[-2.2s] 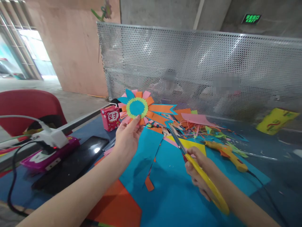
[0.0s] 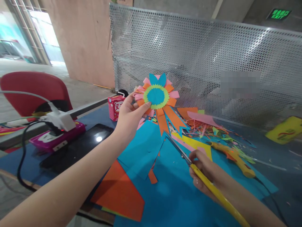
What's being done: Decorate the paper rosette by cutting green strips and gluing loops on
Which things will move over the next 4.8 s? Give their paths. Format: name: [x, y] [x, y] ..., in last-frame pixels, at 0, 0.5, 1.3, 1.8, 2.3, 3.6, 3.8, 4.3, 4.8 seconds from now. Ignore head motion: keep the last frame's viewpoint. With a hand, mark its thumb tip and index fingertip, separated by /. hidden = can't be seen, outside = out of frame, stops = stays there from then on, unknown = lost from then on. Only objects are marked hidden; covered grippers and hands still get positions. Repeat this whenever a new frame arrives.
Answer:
paper rosette with ribbon tails: [156, 98] [154, 98] [155, 101] [155, 101] [157, 102] [159, 102] [155, 99] [154, 99] [147, 96]
yellow-handled scissors: [201, 175] [202, 174] [202, 175] [202, 174] [202, 176] [200, 178] [200, 175] [202, 168] [202, 168]
left hand: [152, 103]/[146, 91] [150, 103]/[144, 95] [153, 105]/[147, 99] [152, 105]/[147, 99] [154, 106]/[150, 99] [155, 107]/[150, 95] [152, 104]/[146, 94] [155, 106]/[146, 101] [148, 103]/[139, 102]
right hand: [187, 174]/[190, 167] [187, 173]/[190, 165] [186, 174]/[189, 165] [188, 174]/[190, 165] [189, 176]/[190, 169] [185, 179]/[193, 173] [186, 175]/[192, 170] [186, 164]/[190, 159] [188, 165]/[190, 158]

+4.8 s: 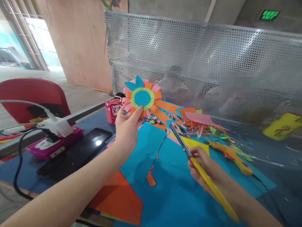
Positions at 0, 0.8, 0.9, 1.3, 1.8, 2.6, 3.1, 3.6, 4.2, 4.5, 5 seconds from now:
paper rosette with ribbon tails: [143, 100] [151, 103] [150, 104] [151, 104] [146, 101] [142, 106] [150, 110] [148, 120] [136, 125] stops
yellow-handled scissors: [199, 168] [200, 170] [200, 170] [201, 166] [200, 164] [192, 152] [187, 148] [187, 146] [189, 146] [197, 148] [197, 148]
left hand: [144, 107]/[135, 106] [151, 113]/[142, 105] [151, 112]/[143, 106] [152, 113]/[143, 108] [147, 109]/[137, 103] [140, 108]/[133, 103] [148, 114]/[138, 99] [145, 116]/[141, 105] [152, 138]/[158, 122] [157, 148]/[164, 136] [155, 144]/[159, 138]
right hand: [185, 165]/[188, 158] [184, 164]/[189, 159] [183, 164]/[189, 158] [186, 163]/[189, 155] [187, 159]/[191, 155] [189, 153]/[196, 152] [186, 153]/[188, 146] [187, 148]/[189, 143] [190, 147]/[191, 140] [179, 153]/[171, 139] [177, 153]/[170, 140]

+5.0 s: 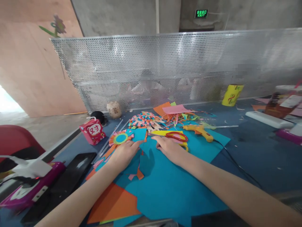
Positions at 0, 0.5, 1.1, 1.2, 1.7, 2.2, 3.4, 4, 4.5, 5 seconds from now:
paper rosette with ribbon tails: [120, 139] [120, 139] [120, 139] [120, 139] [120, 139] [120, 139] [120, 139] [120, 139] [124, 141] [140, 134]
left hand: [138, 147]/[142, 141] [134, 155]/[141, 147] [163, 179]/[171, 168] [165, 184]/[172, 168] [165, 168]/[175, 158] [167, 162]/[177, 150] [175, 176]/[176, 164] [120, 140]/[112, 136] [119, 137]/[116, 130] [134, 123]/[132, 115]
right hand: [159, 147]/[151, 139] [159, 150]/[152, 139] [162, 145]/[156, 140] [163, 145]/[157, 141] [180, 163]/[181, 156] [172, 152]/[173, 148] unknown

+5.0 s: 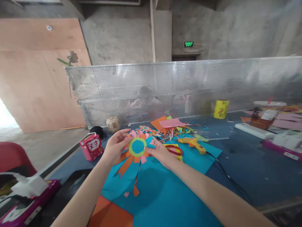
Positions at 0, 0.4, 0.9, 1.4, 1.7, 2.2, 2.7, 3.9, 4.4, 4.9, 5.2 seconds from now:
paper rosette with ribbon tails: [137, 148] [141, 146] [142, 144] [146, 140] [147, 139] [147, 140] [149, 138] [146, 142] [142, 140] stops
left hand: [133, 137]/[131, 130] [131, 140]/[128, 131] [132, 139]/[130, 136] [146, 152]/[144, 144] [150, 158]/[148, 148] [152, 160]/[148, 150] [150, 155]/[147, 145] [146, 150]/[144, 147] [142, 147]/[140, 144] [142, 148]/[137, 143] [142, 149]/[138, 143]
right hand: [143, 148]/[145, 141] [146, 148]/[148, 143] [149, 149]/[151, 144] [151, 145]/[152, 139] [151, 145]/[154, 138] [151, 145]/[153, 138] [152, 143]/[154, 135] [151, 147]/[152, 137] [148, 155]/[150, 142] [146, 158]/[148, 148] [146, 154]/[147, 147]

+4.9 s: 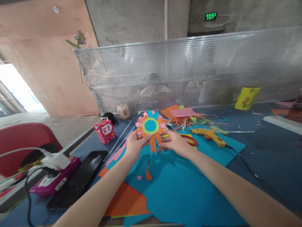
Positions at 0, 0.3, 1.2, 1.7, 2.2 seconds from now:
paper rosette with ribbon tails: [151, 127] [151, 127] [156, 131] stops
left hand: [153, 135]/[148, 130] [154, 136]/[148, 130] [153, 136]/[151, 133] [154, 136]/[152, 134] [155, 137]/[153, 136]
right hand: [158, 145]/[159, 136] [158, 141]/[158, 135] [163, 133]/[163, 132] [161, 135]/[165, 132] [161, 136]/[168, 135]

